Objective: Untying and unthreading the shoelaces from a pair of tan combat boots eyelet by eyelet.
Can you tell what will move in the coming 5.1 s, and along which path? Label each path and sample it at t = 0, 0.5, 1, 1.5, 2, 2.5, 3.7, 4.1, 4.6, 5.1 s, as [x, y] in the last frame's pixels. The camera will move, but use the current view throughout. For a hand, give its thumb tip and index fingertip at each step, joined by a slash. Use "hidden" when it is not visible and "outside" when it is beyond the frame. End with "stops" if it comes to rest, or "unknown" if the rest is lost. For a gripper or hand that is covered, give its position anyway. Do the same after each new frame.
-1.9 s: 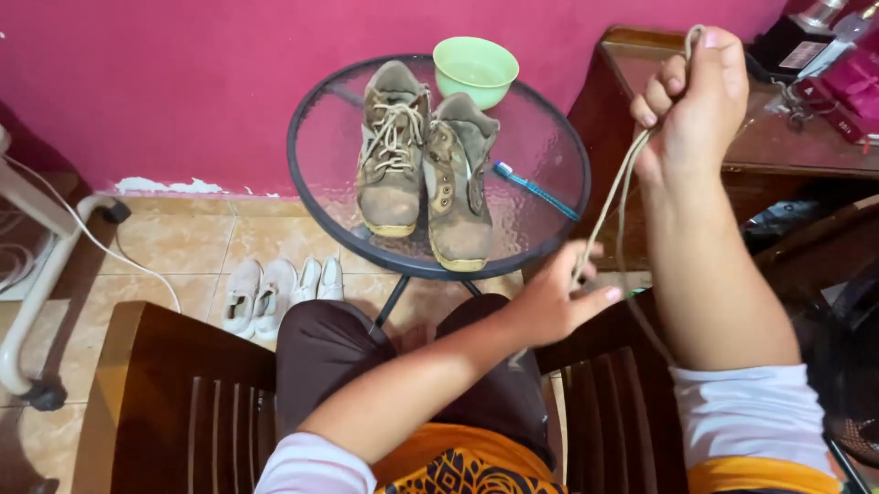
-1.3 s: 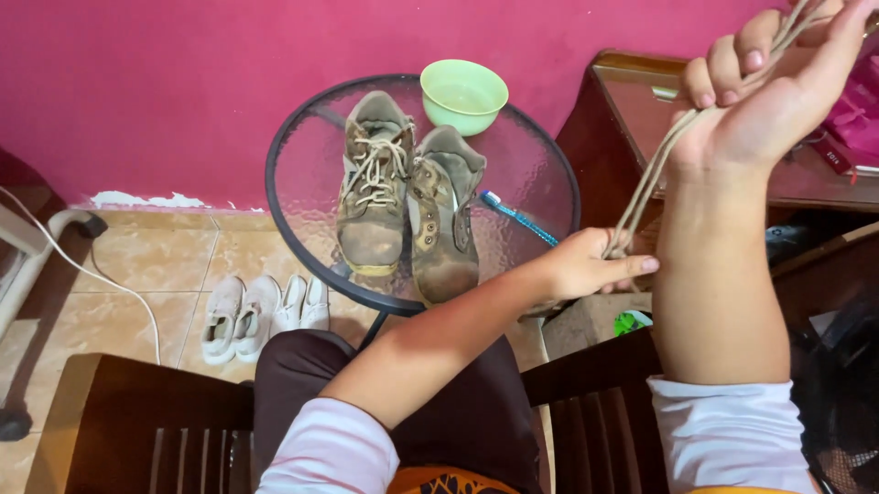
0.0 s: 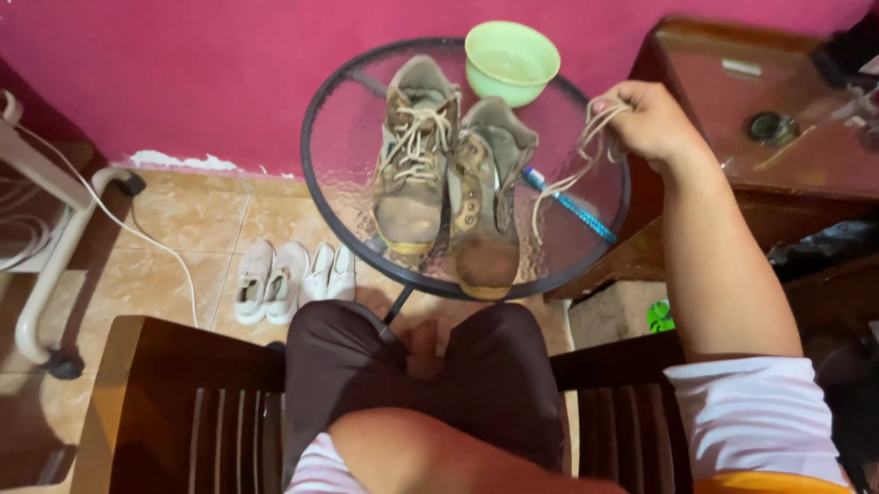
tan combat boot: [415, 162] [415, 162] [415, 162] [409, 157] [416, 167] [428, 209] [423, 216] [420, 204] [430, 209] [422, 220]
tan combat boot: [488, 200] [488, 200] [488, 200] [500, 174] [520, 165] [527, 167] stops
beige shoelace: [595, 134] [545, 194] [573, 184] stops
beige shoelace: [419, 137] [419, 137] [419, 137] [419, 137] [419, 137] [443, 180] [444, 186] [438, 188] [442, 213] [430, 199]
right hand: [595, 105]/[593, 118] [551, 203]/[547, 186] [496, 248]/[495, 210] [474, 265]/[467, 236] [469, 225]/[466, 208] [466, 189]/[462, 192] [449, 207]/[461, 203] [492, 196]/[485, 206] [440, 339]/[441, 338] [427, 177]/[432, 169]

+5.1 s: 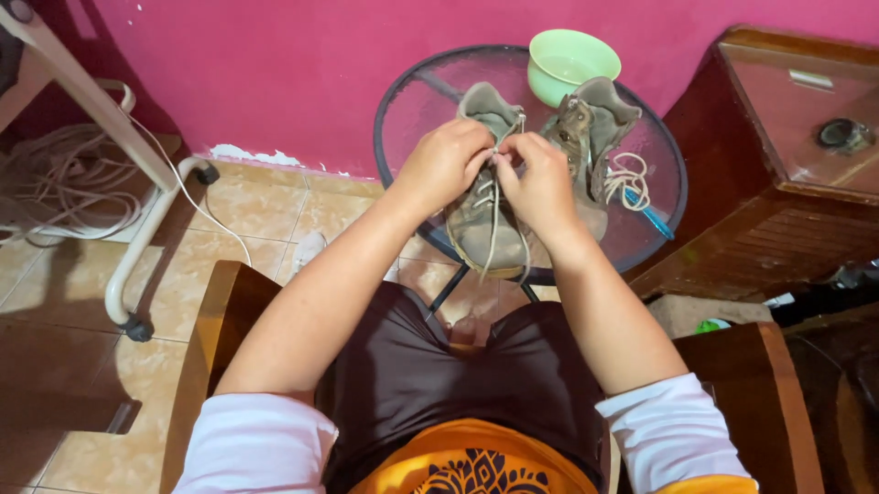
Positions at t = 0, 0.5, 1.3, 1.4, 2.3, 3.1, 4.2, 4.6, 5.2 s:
beige shoelace: [492, 185] [498, 178] [500, 182] [500, 182] [500, 182] [500, 182] [509, 185] [521, 186] [507, 185]
left hand: [493, 151]/[491, 150] [493, 146]/[494, 146] [737, 460]/[706, 456] outside [539, 49]/[534, 52] [421, 78]/[426, 71] [494, 168]/[485, 164] [511, 145]/[497, 159] [355, 59]/[364, 67]
right hand: [495, 159]/[501, 152] [519, 152]/[530, 159] [540, 125]/[541, 118] [556, 115]/[557, 107] [415, 409]/[431, 310] [434, 426]/[433, 431] [535, 164]/[540, 138] [556, 177]/[544, 157] [669, 135]/[634, 143]

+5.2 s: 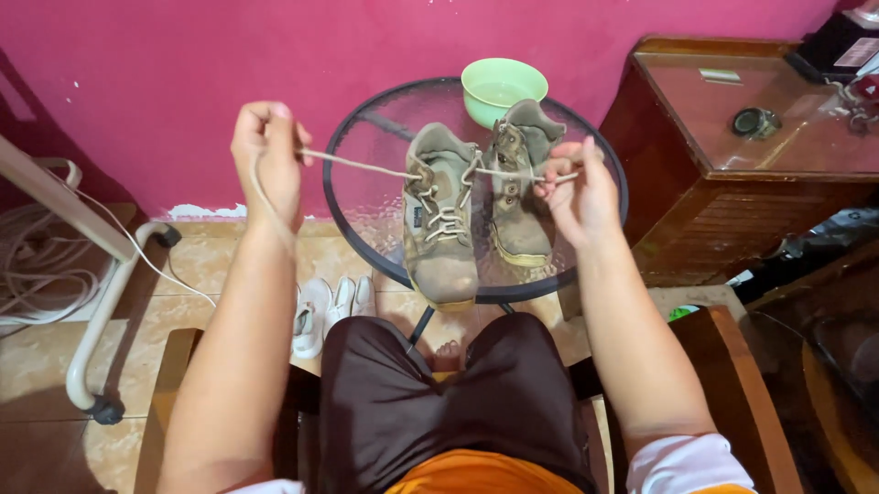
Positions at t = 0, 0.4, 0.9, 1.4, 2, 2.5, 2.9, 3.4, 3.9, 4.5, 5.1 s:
tan combat boot: [441, 220] [441, 220] [431, 235] [431, 232] [438, 215] [440, 225] [438, 224] [441, 224] [445, 228] [451, 230] [448, 221]
beige shoelace: [445, 209] [443, 216] [425, 218] [429, 218] [436, 224] [436, 240] [450, 247] [446, 242] [449, 232] [451, 226] [460, 217]
left hand: [283, 112]/[294, 118] [303, 234]/[307, 211] [402, 187]/[426, 161] [425, 183]/[426, 168] [416, 177]/[420, 169] [421, 183]/[426, 174] [409, 190]/[414, 184] [444, 172]/[445, 168] [465, 172]/[462, 174] [448, 147]/[435, 160] [334, 43]/[341, 34]
right hand: [586, 142]/[558, 154] [553, 255]/[523, 245] [425, 177]/[417, 169] [433, 196]/[425, 190] [427, 256]/[415, 233] [424, 348]/[411, 320] [499, 309]/[484, 309] [471, 250]/[477, 262] [470, 172]/[464, 159] [472, 182]/[463, 164] [497, 183]/[490, 162]

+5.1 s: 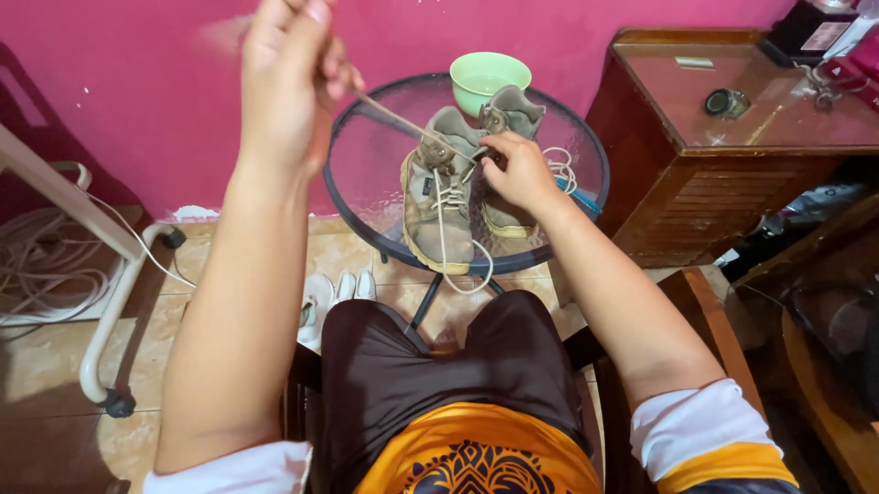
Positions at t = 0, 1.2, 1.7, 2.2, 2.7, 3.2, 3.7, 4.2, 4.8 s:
tan combat boot: [439, 195] [432, 201] [430, 202] [430, 205] [433, 201] [429, 197] [425, 196] [418, 199] [413, 198]
beige shoelace: [445, 172] [433, 214] [423, 212] [420, 208] [420, 197] [404, 187] [406, 199] [412, 198] [398, 202]
left hand: [332, 18]/[338, 12] [436, 176]/[421, 143] [397, 187]/[396, 153] [420, 183]/[407, 143] [355, 229]/[366, 213] [360, 223]/[369, 193] [391, 232]/[401, 204] [399, 191]/[409, 152] [398, 173]/[392, 162]
right hand: [484, 159]/[477, 140] [433, 222]/[433, 192] [434, 214]/[424, 189] [432, 204]/[422, 189] [436, 210]/[425, 186] [417, 200]/[425, 195] [416, 191]/[422, 194] [413, 205]/[413, 203] [405, 198]/[412, 196]

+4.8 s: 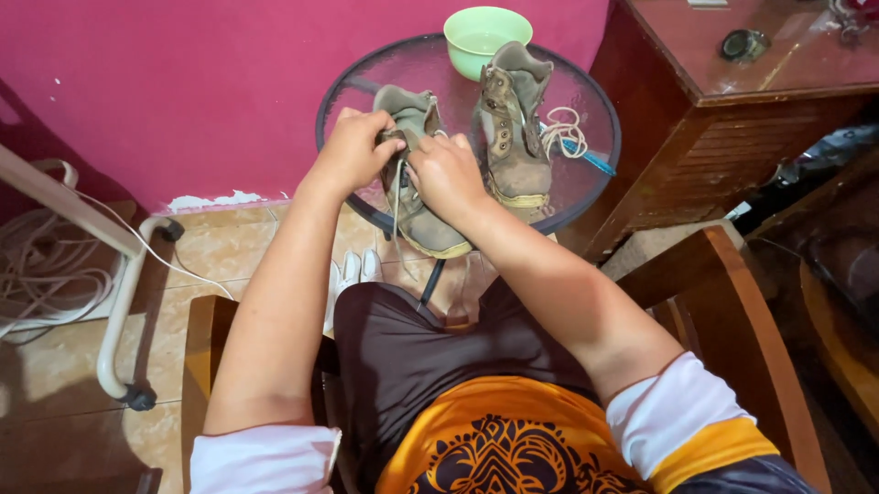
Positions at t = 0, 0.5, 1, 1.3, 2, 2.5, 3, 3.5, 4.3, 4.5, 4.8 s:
tan combat boot: [416, 173] [420, 175] [417, 174] [417, 173] [424, 174] [416, 176] [416, 173] [419, 174] [427, 178] [431, 177] [436, 179]
beige shoelace: [401, 178] [402, 184] [404, 166] [394, 144] [417, 159] [410, 176] [412, 163] [425, 182] [435, 185] [440, 190] [446, 193]
left hand: [398, 147]/[391, 135] [409, 142]/[401, 129] [381, 162]/[389, 162] [355, 59]/[359, 70] [404, 139]/[403, 133] [401, 129]/[394, 130] [403, 130]/[394, 132] [413, 129]/[407, 129] [420, 131]/[411, 133] stops
right hand: [408, 173]/[415, 171] [416, 181]/[422, 180] [412, 177]/[411, 176] [409, 171]/[405, 166] [423, 176]/[415, 171] [405, 184]/[406, 187] [414, 192]/[417, 193] [430, 209]/[427, 209] [444, 236]/[434, 237] [467, 263]/[456, 272] [487, 292]/[481, 299]

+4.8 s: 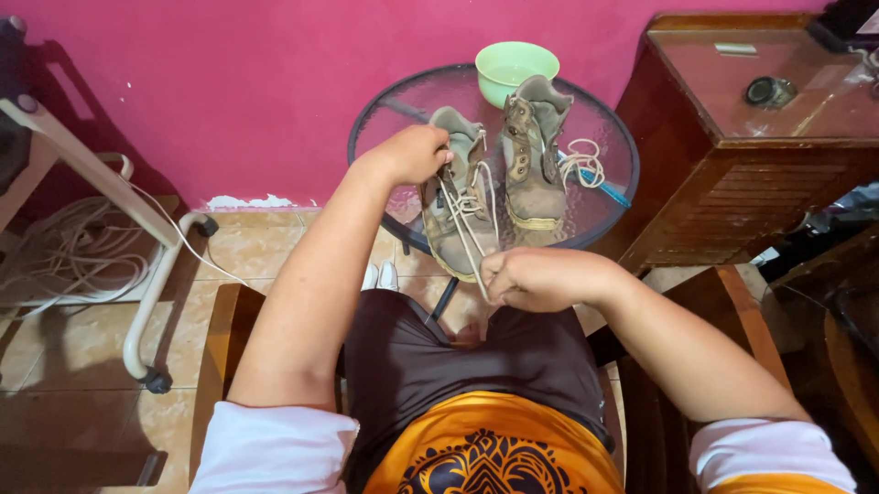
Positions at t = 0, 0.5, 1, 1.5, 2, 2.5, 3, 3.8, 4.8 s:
beige shoelace: [464, 209] [466, 212] [471, 210] [471, 208] [474, 187] [469, 196] [467, 199] [460, 199] [459, 217]
left hand: [450, 156]/[440, 158] [447, 157]/[438, 160] [445, 156]/[431, 163] [487, 153]/[488, 127] [478, 156]/[489, 149] [481, 142]/[491, 116] [479, 139]/[484, 121] [471, 140]/[482, 126] [471, 142]/[481, 126]
right hand: [496, 304]/[489, 312] [500, 315]/[504, 311] [522, 440]/[530, 421] [491, 192]/[493, 179] [551, 102]/[546, 74] [483, 173]/[480, 168] [479, 186]/[482, 178] [465, 239]/[456, 224] [458, 414]/[453, 410]

